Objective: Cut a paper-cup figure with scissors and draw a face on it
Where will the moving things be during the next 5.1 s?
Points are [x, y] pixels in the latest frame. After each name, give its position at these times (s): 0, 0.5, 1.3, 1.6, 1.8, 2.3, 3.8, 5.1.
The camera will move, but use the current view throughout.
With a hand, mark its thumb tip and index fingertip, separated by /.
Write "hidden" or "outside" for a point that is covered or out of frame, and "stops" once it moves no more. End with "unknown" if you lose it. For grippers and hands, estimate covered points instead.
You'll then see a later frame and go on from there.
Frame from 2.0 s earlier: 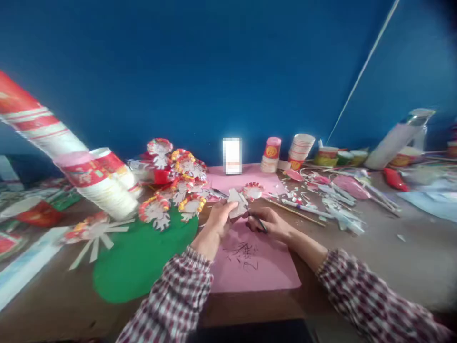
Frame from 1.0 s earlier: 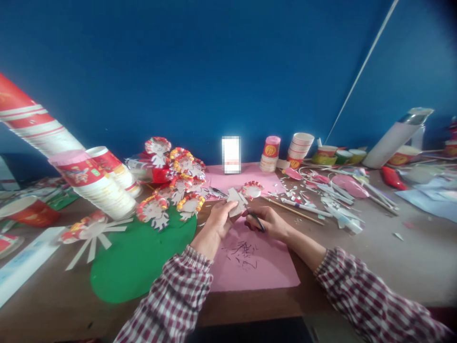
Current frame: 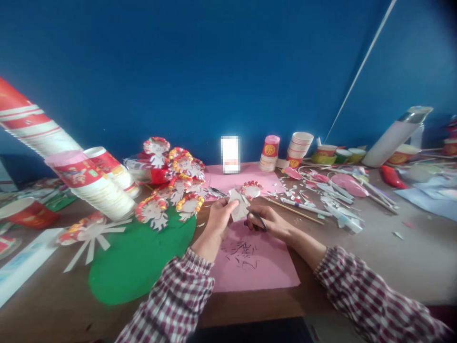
left hand: [240, 201]/[238, 203] [241, 200]/[239, 203] [241, 200]/[241, 200] [240, 200]/[237, 202] [239, 201]/[236, 203] [238, 200]/[237, 201] [236, 196]/[231, 194] [244, 200]/[239, 201]

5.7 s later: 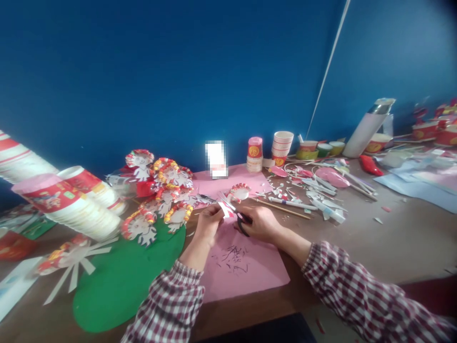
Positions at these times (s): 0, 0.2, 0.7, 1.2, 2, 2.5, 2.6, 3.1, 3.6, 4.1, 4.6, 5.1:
white and red paper-cup cutout figure: [226, 209] [225, 209] [223, 207] [221, 207] [220, 206] [220, 205] [220, 205] [220, 205] [220, 204] [221, 204] [222, 203] [229, 200]
black-handled scissors: [236, 212] [236, 212] [236, 212] [235, 212] [236, 212] [236, 212] [236, 212] [236, 212] [236, 213] [237, 212] [236, 211] [245, 198]
right hand: [239, 222]/[238, 219] [238, 223]/[236, 217] [240, 221]/[235, 216] [240, 221]/[236, 217] [239, 222]/[239, 220] [239, 222]/[238, 221] [239, 222]/[239, 220] [239, 222]/[239, 221] [239, 222]/[239, 221] [240, 222]/[240, 222] [240, 222]/[239, 222] [240, 207]/[239, 204]

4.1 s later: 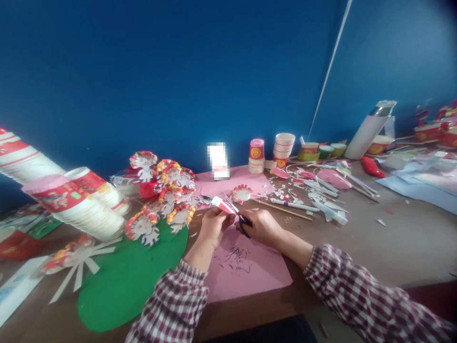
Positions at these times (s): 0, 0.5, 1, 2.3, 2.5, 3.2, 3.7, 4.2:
white and red paper-cup cutout figure: [224, 205] [224, 204] [231, 201] [240, 207] [240, 209] [234, 210] [229, 213] [219, 207]
black-handled scissors: [239, 213] [238, 212] [247, 199] [255, 193] [256, 193] [249, 199] [244, 203] [235, 216]
left hand: [234, 208]/[230, 210] [234, 208]/[229, 208] [231, 207]/[228, 208] [233, 212]/[235, 214] [232, 211]/[235, 213] [230, 205]/[230, 203] [231, 205]/[231, 206] [216, 200]/[215, 201]
right hand: [242, 223]/[242, 223] [242, 223]/[241, 223] [242, 208]/[240, 205] [247, 201]/[247, 196] [248, 203]/[247, 195] [242, 212]/[240, 202] [238, 220]/[236, 206] [235, 225]/[231, 226]

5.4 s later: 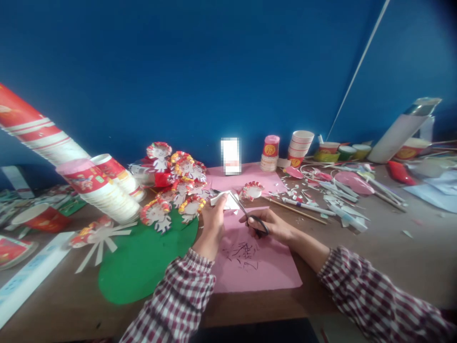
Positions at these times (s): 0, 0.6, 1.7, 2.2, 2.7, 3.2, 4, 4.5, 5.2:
white and red paper-cup cutout figure: [226, 200] [230, 202] [217, 193] [225, 195] [230, 197] [228, 198] [229, 200] [230, 199] [235, 203]
black-handled scissors: [246, 213] [251, 205] [248, 215] [249, 215] stops
left hand: [226, 194]/[225, 194] [232, 198]/[230, 197] [225, 194]/[217, 193] [233, 198]/[228, 193] [235, 200]/[232, 196] stops
right hand: [248, 219]/[241, 224] [251, 212]/[245, 214] [246, 224]/[245, 224] stops

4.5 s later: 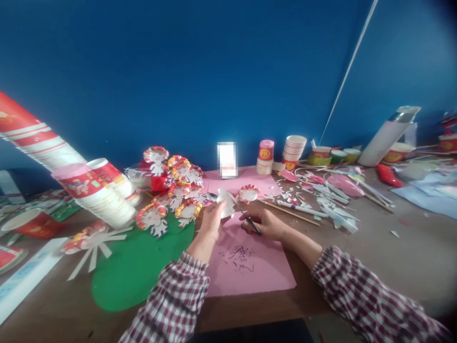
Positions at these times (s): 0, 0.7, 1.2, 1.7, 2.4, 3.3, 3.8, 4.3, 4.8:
white and red paper-cup cutout figure: [226, 202] [230, 206] [236, 209] [239, 208] [239, 208] [239, 208] [239, 208] [232, 208] [226, 206]
right hand: [243, 223]/[241, 224] [243, 221]/[241, 223] [243, 220]/[244, 225] [246, 218]/[249, 222] [246, 218]/[248, 221] [246, 216]/[250, 222] [245, 217]/[251, 223] [243, 217]/[246, 221] [243, 222]/[240, 221]

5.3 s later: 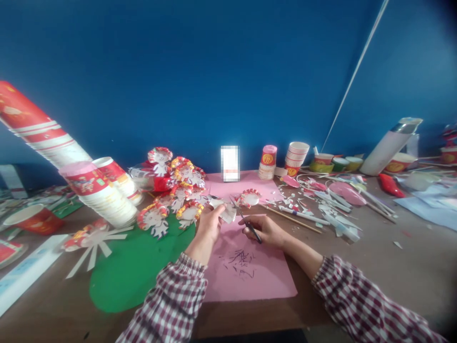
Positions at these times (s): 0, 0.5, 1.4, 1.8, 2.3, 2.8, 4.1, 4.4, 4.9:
white and red paper-cup cutout figure: [226, 210] [226, 209] [237, 204] [240, 204] [243, 207] [242, 209] [242, 209] [242, 209] [238, 209]
left hand: [228, 204]/[222, 202] [226, 202]/[219, 201] [229, 205]/[225, 202] [232, 206]/[230, 203] [235, 207]/[233, 205] [235, 208]/[235, 207] [235, 209]/[234, 208] [234, 209]/[233, 208] [232, 207]/[231, 207]
right hand: [243, 232]/[239, 227] [244, 231]/[239, 232] [243, 229]/[239, 231] [242, 231]/[239, 229] [244, 226]/[242, 229] [244, 226]/[244, 232] [243, 224]/[249, 235] [243, 226]/[250, 235] [244, 225]/[245, 232]

